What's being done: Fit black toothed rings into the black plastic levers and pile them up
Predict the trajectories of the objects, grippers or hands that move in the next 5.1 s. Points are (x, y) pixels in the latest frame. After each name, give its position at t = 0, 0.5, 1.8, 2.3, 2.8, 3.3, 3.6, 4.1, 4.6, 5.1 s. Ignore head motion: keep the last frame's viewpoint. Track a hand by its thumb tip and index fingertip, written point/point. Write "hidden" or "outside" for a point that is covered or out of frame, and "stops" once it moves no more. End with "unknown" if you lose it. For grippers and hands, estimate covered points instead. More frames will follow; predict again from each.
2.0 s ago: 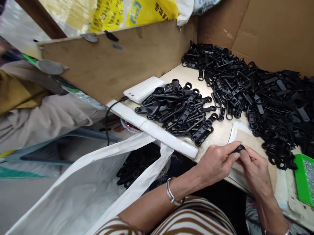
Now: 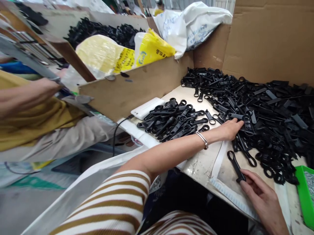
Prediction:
black plastic lever: (236, 166) (236, 166) (240, 177) (229, 176) (233, 170) (235, 195) (231, 183) (227, 175) (232, 175) (227, 178)
black toothed ring: hidden hidden hidden (271, 184) (238, 180) (246, 182) (250, 182) (256, 182) (239, 171) (234, 176)
left hand: (232, 134)/(241, 126) (206, 111)/(210, 115) (246, 186)/(247, 189) (240, 176)/(242, 165) (236, 176)/(237, 166) (239, 197)/(248, 197) (236, 194)/(244, 183) (233, 186)/(236, 168) (240, 188)/(247, 169) (237, 187)/(242, 174)
right hand: (242, 182)/(240, 173) (242, 181)/(240, 172) (285, 183)/(283, 171) (273, 190)/(271, 181) (242, 193)/(240, 177) (251, 197)/(245, 190) (248, 182)/(244, 173) (253, 189)/(252, 176) (241, 177)/(241, 167) (240, 183)/(237, 172)

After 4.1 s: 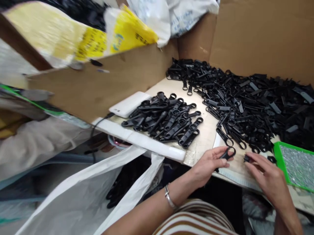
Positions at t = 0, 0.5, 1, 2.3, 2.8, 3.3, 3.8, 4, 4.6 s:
black plastic lever: (224, 157) (229, 157) (225, 160) (176, 119) stops
black toothed ring: (247, 159) (234, 152) (231, 157) (183, 114) stops
black plastic lever: hidden hidden hidden (221, 153) (220, 163) (217, 159) (219, 158) (220, 158) (223, 160)
black toothed ring: (272, 159) (272, 159) (272, 159) (272, 159) (270, 160) (236, 159) (236, 158) (231, 156) (227, 153)
left hand: (232, 164)/(231, 150) (237, 164)/(240, 150) (234, 165)/(236, 155) (224, 161)/(235, 155) (231, 164)/(232, 155) (226, 162)/(226, 152) (226, 163)/(228, 149) (228, 164)/(230, 150) (226, 167)/(234, 155)
right hand: (245, 165)/(243, 156) (236, 157)/(235, 149) (236, 162)/(232, 154) (237, 159)/(233, 169) (274, 163)/(269, 159) (241, 156)/(235, 153) (236, 163)/(233, 155) (234, 161)/(231, 152) (229, 161)/(225, 152)

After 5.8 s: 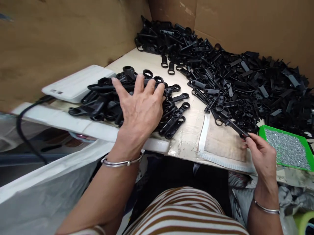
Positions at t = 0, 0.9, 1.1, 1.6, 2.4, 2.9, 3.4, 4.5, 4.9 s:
black plastic lever: (191, 127) (157, 99) stops
black toothed ring: (193, 121) (161, 91) stops
black plastic lever: (235, 128) (216, 147) (215, 147) (215, 146) (219, 147) (167, 104) hidden (108, 78) (108, 78)
black toothed ring: hidden (237, 141) (236, 144) (226, 144) (225, 145) (176, 104) hidden hidden hidden
left hand: (165, 95)/(173, 86) (221, 153)/(225, 139) (221, 152)/(224, 136) (222, 154)/(227, 136) (224, 155)/(227, 144) (171, 110)/(178, 95) unknown
right hand: (245, 138)/(242, 134) (241, 140)/(236, 138) (238, 141)/(235, 140) (227, 147)/(226, 139) (228, 151)/(226, 140) (217, 140)/(212, 131) (226, 135)/(224, 130) (244, 137)/(239, 132) (239, 137)/(235, 135)

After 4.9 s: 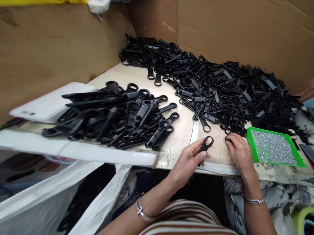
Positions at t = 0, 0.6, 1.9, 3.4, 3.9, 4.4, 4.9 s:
black plastic lever: (204, 149) (204, 148) (205, 148) (84, 90) (112, 103) stops
black toothed ring: (228, 138) (209, 147) (210, 142) (105, 85) (130, 105) stops
black plastic lever: (204, 122) (204, 122) (204, 122) (206, 126) (214, 143) (211, 144) (204, 133)
black toothed ring: hidden hidden hidden hidden hidden (228, 132) (218, 146)
left hand: (210, 152)/(211, 140) (210, 154)/(213, 137) (212, 153)/(215, 138) (117, 93)/(113, 86) (211, 148)/(214, 139) (209, 150)/(215, 151) (209, 138)/(210, 135)
right hand: (227, 141)/(225, 139) (212, 148)/(207, 144) (213, 148)/(211, 139) (212, 135)/(211, 137) (226, 143)/(224, 143) (230, 136)/(228, 132) (222, 144)/(220, 147)

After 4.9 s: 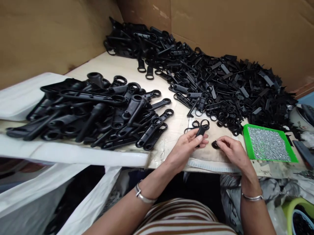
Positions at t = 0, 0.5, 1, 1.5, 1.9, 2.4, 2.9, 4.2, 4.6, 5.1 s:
black plastic lever: (201, 131) (201, 142) (202, 144) (205, 145) (165, 128) (145, 121) (124, 113) stops
black toothed ring: (215, 144) (218, 143) (206, 136) (209, 144) (168, 126) hidden hidden hidden hidden hidden
black plastic lever: (191, 131) (191, 131) (191, 131) (191, 131) (191, 131) (203, 130) (170, 141) (186, 143) (191, 144) (187, 142)
black toothed ring: (196, 124) (196, 124) (196, 124) (196, 124) (196, 124) (196, 124) (196, 125) (195, 134) (197, 135) (193, 138)
left hand: (206, 137)/(207, 133) (209, 149)/(209, 133) (211, 152)/(215, 133) (207, 149)/(213, 140) (164, 135)/(170, 118) (127, 96)/(120, 78) (184, 135)/(186, 133) (199, 147)/(201, 129) (199, 149)/(201, 131) (189, 145)/(194, 133)
right hand: (219, 142)/(217, 145) (217, 146)/(214, 141) (209, 141)/(206, 133) (212, 145)/(207, 141) (207, 135)/(205, 128) (210, 136)/(207, 133) (198, 131)/(196, 128) (198, 138)/(196, 131) (198, 141)/(194, 134) (191, 138)/(188, 148)

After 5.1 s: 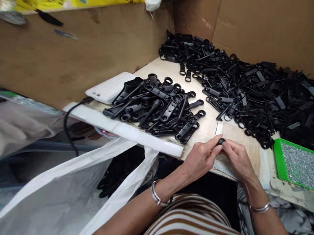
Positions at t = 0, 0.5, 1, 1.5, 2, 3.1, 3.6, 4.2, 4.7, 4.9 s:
black plastic lever: (218, 143) (141, 81) (143, 93) (143, 93) (143, 93) (143, 93) hidden hidden hidden hidden
black toothed ring: (222, 141) (151, 77) (157, 90) (157, 90) (157, 90) (157, 90) hidden hidden hidden hidden
black plastic lever: (224, 112) (223, 115) (230, 149) (224, 147) (225, 148) (229, 157) (162, 92) (138, 88) stops
black toothed ring: hidden hidden hidden (248, 134) (250, 134) (235, 155) (167, 90) (150, 77) stops
black plastic lever: hidden hidden hidden hidden hidden hidden hidden (241, 137) (227, 142) (221, 144)
left hand: (221, 147)/(225, 136) (156, 80)/(154, 70) (240, 147)/(238, 147) (233, 149)/(231, 140) (233, 151)/(232, 136) (235, 158)/(240, 150) (177, 102)/(172, 79) (218, 125)/(219, 122) (230, 149)/(229, 137) (223, 140)/(226, 136)
right hand: (222, 141)/(215, 149) (219, 118)/(218, 119) (229, 157)/(225, 161) (252, 134)/(248, 131) (249, 135)/(250, 130) (235, 158)/(228, 161) (257, 115)/(259, 107) (258, 146)/(256, 141) (245, 132)/(245, 127) (246, 132)/(245, 131)

